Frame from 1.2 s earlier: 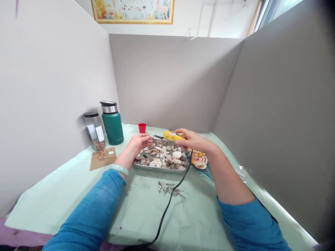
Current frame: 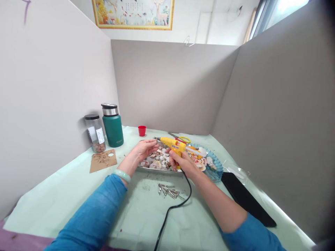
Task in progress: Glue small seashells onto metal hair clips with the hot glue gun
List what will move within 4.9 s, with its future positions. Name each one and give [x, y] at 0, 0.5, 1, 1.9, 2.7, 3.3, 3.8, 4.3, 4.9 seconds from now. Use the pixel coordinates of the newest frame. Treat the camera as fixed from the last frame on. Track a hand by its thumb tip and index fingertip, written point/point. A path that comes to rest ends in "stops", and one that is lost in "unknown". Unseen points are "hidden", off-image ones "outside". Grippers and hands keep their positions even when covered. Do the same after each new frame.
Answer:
left hand: [157, 143]/[157, 141] [156, 143]/[155, 141] [148, 154]/[151, 153] [147, 156]/[152, 156] [153, 145]/[153, 144] [154, 143]/[153, 140] stops
right hand: [170, 151]/[166, 153] [171, 152]/[168, 155] [171, 150]/[171, 158] [171, 151]/[169, 157] [171, 151]/[171, 159] [168, 155]/[166, 157] [167, 155]/[167, 159] stops

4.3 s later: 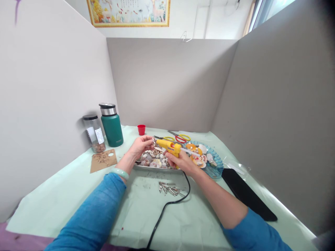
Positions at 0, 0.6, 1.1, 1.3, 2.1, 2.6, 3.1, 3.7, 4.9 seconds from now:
yellow hot glue gun: [171, 146] [171, 147] [172, 147] [171, 147] [171, 147] [171, 148] [171, 148] [170, 148] [164, 162]
left hand: [155, 141]/[153, 140] [155, 140]/[153, 139] [155, 140]/[153, 139] [155, 140]/[153, 139] [155, 140]/[153, 139] [154, 140]/[153, 138] [154, 140]/[153, 139] [154, 140]/[153, 139] [149, 138]/[146, 137]
right hand: [166, 154]/[167, 159] [166, 154]/[167, 159] [167, 153]/[166, 157] [166, 154]/[166, 158] [166, 154]/[167, 158] [166, 154]/[167, 159] [166, 154]/[167, 159] [166, 155]/[168, 161] [153, 157]/[151, 157]

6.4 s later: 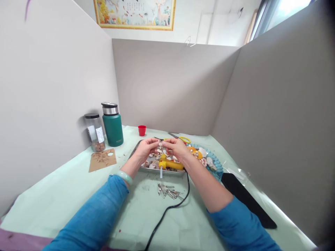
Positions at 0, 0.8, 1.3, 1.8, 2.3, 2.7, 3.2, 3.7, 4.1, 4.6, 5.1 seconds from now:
yellow hot glue gun: [167, 162] [167, 162] [167, 162] [167, 162] [167, 162] [165, 162] [172, 138] [192, 138] [194, 141] stops
left hand: [160, 143]/[159, 143] [161, 144]/[161, 143] [160, 143]/[160, 142] [158, 142]/[157, 139] [156, 142]/[155, 139] [155, 141]/[155, 139] [155, 141]/[154, 137] [163, 155]/[166, 154] [155, 156]/[160, 157] [158, 153]/[163, 154] [165, 151]/[166, 152]
right hand: [161, 143]/[163, 144] [161, 145]/[164, 145] [160, 145]/[163, 145] [161, 147]/[163, 144] [163, 149]/[163, 147] [169, 169]/[169, 160] [171, 146]/[170, 144] [185, 143]/[184, 144] [181, 147]/[183, 150] [179, 149]/[182, 153] [178, 150]/[181, 154]

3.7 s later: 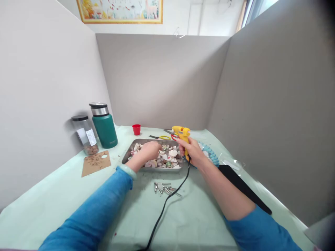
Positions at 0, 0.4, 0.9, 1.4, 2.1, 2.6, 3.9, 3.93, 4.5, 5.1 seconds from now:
yellow hot glue gun: [182, 134] [181, 137] [180, 139] [178, 139] [178, 139] [172, 138] [172, 140] [172, 141] [171, 140] [170, 142]
small brownish seashell: hidden hidden hidden hidden [160, 144] [161, 147] [162, 149] [162, 150] [155, 142] [149, 138]
left hand: [158, 153]/[162, 152] [150, 154]/[156, 156] [154, 152]/[158, 152] [161, 148]/[162, 150] [160, 148]/[160, 147] [160, 145]/[159, 146] [162, 151]/[162, 149] [162, 151]/[162, 149] [155, 142]/[154, 142] [150, 139]/[148, 138]
right hand: [179, 140]/[179, 141] [175, 144]/[178, 146] [173, 146]/[177, 150] [172, 146]/[176, 151] [173, 146]/[176, 149] [164, 148]/[167, 144] [165, 149]/[167, 147] [165, 149]/[167, 147] [167, 146]/[166, 147] [167, 147]/[163, 151]

